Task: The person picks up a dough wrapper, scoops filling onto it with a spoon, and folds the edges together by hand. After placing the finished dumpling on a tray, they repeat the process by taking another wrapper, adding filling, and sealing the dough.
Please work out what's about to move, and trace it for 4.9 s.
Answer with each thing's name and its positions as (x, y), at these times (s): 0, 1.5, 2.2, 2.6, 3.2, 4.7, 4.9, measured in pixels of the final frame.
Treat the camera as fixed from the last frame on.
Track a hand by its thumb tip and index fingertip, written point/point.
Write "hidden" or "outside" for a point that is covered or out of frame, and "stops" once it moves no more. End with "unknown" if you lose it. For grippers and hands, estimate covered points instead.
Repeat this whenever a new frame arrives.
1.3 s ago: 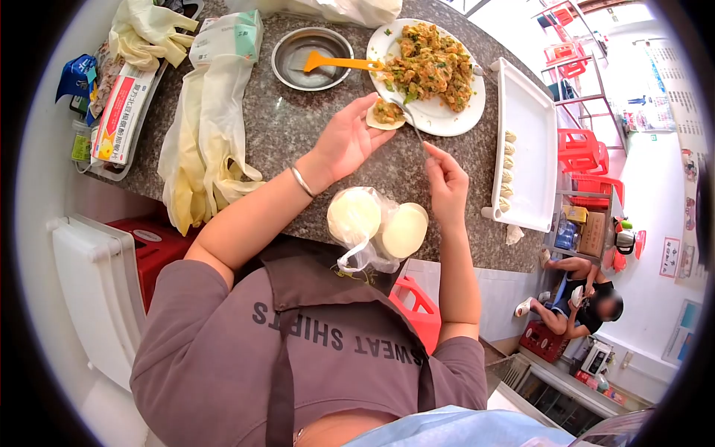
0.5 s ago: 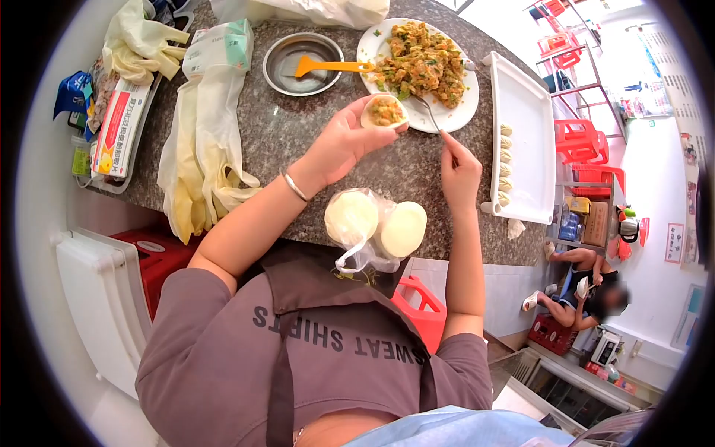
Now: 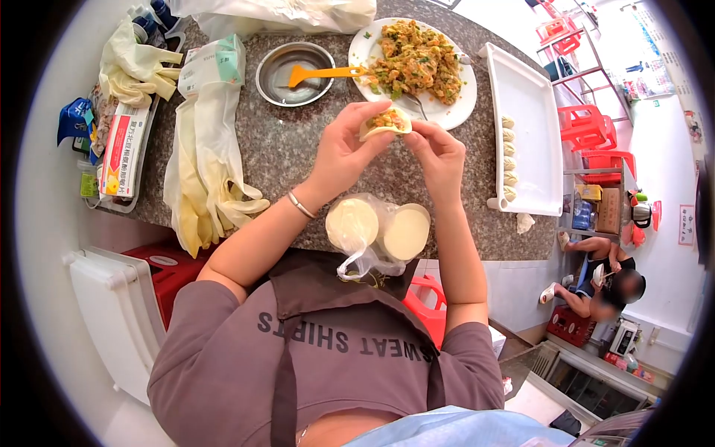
dumpling wrapper with filling: (385, 123) (402, 136) (402, 136) (401, 143) (406, 146) stops
left hand: (389, 134)/(389, 101) (390, 139)/(397, 128) (391, 141)/(395, 127) (392, 148)/(395, 135) (393, 151)/(399, 140) stops
right hand: (406, 135)/(405, 125) (413, 139)/(417, 135) (413, 137)/(416, 134) (410, 141)/(413, 138) stops

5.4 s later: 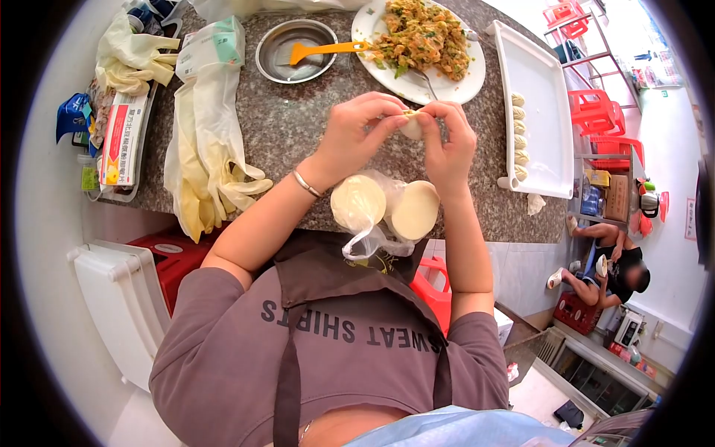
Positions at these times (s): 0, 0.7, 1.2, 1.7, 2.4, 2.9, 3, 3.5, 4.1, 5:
dumpling wrapper with filling: (411, 123) (413, 126) (415, 127) (413, 128) (412, 132) (404, 128) (400, 121) (394, 119) (400, 119) (399, 127)
left hand: (401, 123)/(401, 117) (400, 128)/(403, 118) (405, 128)/(410, 119) (400, 126)/(407, 119) (398, 125)/(404, 118) (398, 119)/(399, 112) (393, 111)/(397, 106) (388, 105)/(393, 102) (389, 107)/(403, 100) (389, 104)/(407, 100)
right hand: (419, 115)/(423, 114) (421, 118)/(424, 118) (421, 118)/(426, 116) (421, 119)/(423, 116) (421, 120)/(425, 117) (411, 115)/(413, 113) (410, 112)/(412, 110) (403, 108)/(407, 109) (416, 108)/(417, 106) (415, 126)/(412, 111)

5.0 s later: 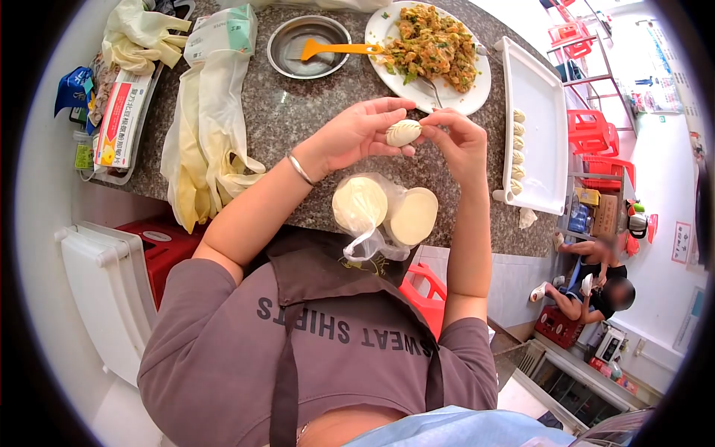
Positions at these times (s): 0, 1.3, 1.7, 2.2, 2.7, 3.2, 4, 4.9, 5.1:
dumpling wrapper with filling: (403, 133) (519, 104) stops
dumpling wrapper with filling: hidden hidden hidden hidden hidden (418, 216) (418, 213) (393, 121) (394, 111)
crumpled white tissue: (527, 218) hidden (526, 216) (467, 156) (417, 149) (521, 225) stops
left hand: (400, 110)/(416, 107) (406, 106)/(416, 108) (406, 105)/(419, 108) (413, 130)/(425, 122) (409, 157)/(406, 156) (418, 176)/(421, 188) (407, 208)/(426, 192) (382, 106)/(397, 108) (378, 92)/(399, 96)
right hand: (422, 134)/(421, 119) (523, 107)/(522, 93) (539, 215)/(548, 206) (476, 171)/(485, 162) (429, 160)/(432, 145) (525, 237)/(537, 234) (431, 209)/(440, 207) (444, 112)/(442, 100) (454, 123)/(452, 111)

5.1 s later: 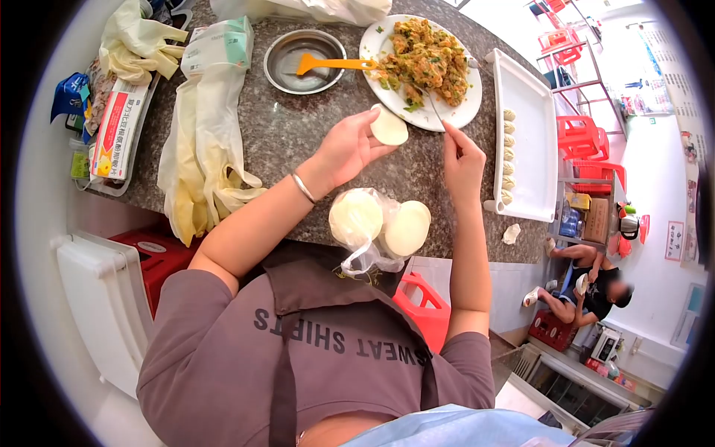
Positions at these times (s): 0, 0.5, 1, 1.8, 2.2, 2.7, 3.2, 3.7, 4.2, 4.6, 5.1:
metal spoon: (433, 107) (428, 121) (416, 131) (437, 121) (466, 127) stops
dumpling wrapper with filling: (389, 126) (382, 112) (379, 119) (385, 110) (404, 127) (421, 139) (419, 138) (414, 141) (418, 150) stops
left hand: (373, 108)/(393, 111) (361, 91)/(385, 95) (361, 96)/(382, 103) (390, 117)/(395, 99) (406, 141)/(411, 113) (409, 154)/(418, 138) (408, 147)/(417, 136) (402, 147)/(406, 136) (407, 158)/(414, 146) stops
right hand: (446, 137)/(444, 126) (440, 156)/(438, 141) (432, 164)/(428, 151) (449, 157)/(449, 140) (420, 151)/(424, 138) (432, 144)/(429, 139) (429, 146)/(429, 141) (427, 150)/(429, 146) (429, 154)/(433, 150) stops

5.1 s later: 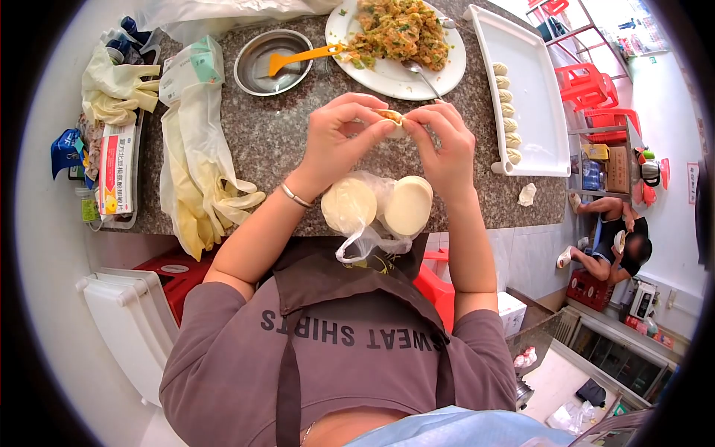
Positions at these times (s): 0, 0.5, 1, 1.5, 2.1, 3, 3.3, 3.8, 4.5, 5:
left hand: (385, 129)/(386, 120) (387, 134)/(392, 126) (382, 125)/(384, 117) (384, 128)/(385, 118) (385, 130)/(387, 121) (382, 132)/(388, 125) (384, 129)/(385, 120) (378, 116)/(380, 115) (375, 113)/(390, 106) (371, 108)/(389, 103)
right hand: (407, 124)/(413, 121) (411, 126)/(416, 122) (408, 123)/(413, 120) (404, 126)/(410, 122) (404, 124)/(409, 120) (403, 125)/(408, 122) (399, 123)/(403, 122) (393, 114)/(397, 111) (407, 113)/(410, 109) (406, 127)/(408, 111)

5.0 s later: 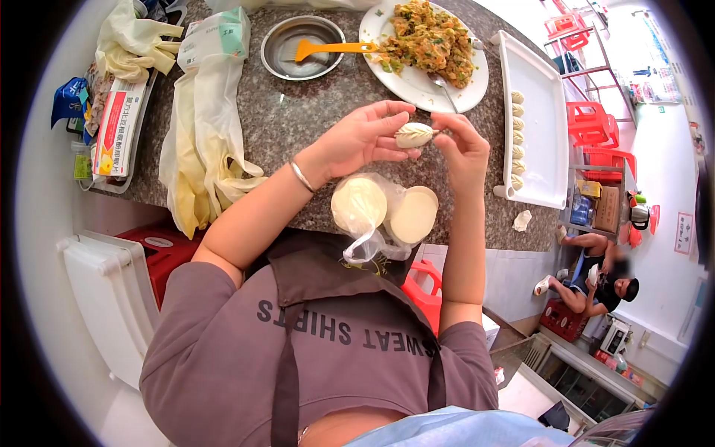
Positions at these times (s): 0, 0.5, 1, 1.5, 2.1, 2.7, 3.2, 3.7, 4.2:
metal spoon: (449, 98) (449, 98) (449, 98) (449, 98) (449, 98) (434, 89) (420, 80) (410, 64) (426, 82)
dumpling wrapper with filling: (413, 135) (529, 81) (516, 86) stops
round dough wrapper: hidden hidden (416, 212) (416, 212) (423, 206) (392, 116) (383, 107) (381, 104) (389, 103)
left hand: (399, 113)/(414, 111) (405, 111)/(416, 113) (404, 118)/(417, 115) (415, 143)/(430, 152) (411, 184)/(435, 175) (381, 104)/(394, 102) (367, 97)/(382, 94) (369, 93)/(382, 91) (371, 86)/(393, 87)
right hand: (427, 138)/(432, 123) (523, 80)/(530, 73) (532, 80)/(524, 75) (432, 205)/(435, 196) (447, 186)/(453, 185) (453, 115)/(449, 101) (440, 104)/(434, 91) (433, 90)/(427, 76) (447, 114)/(443, 102)

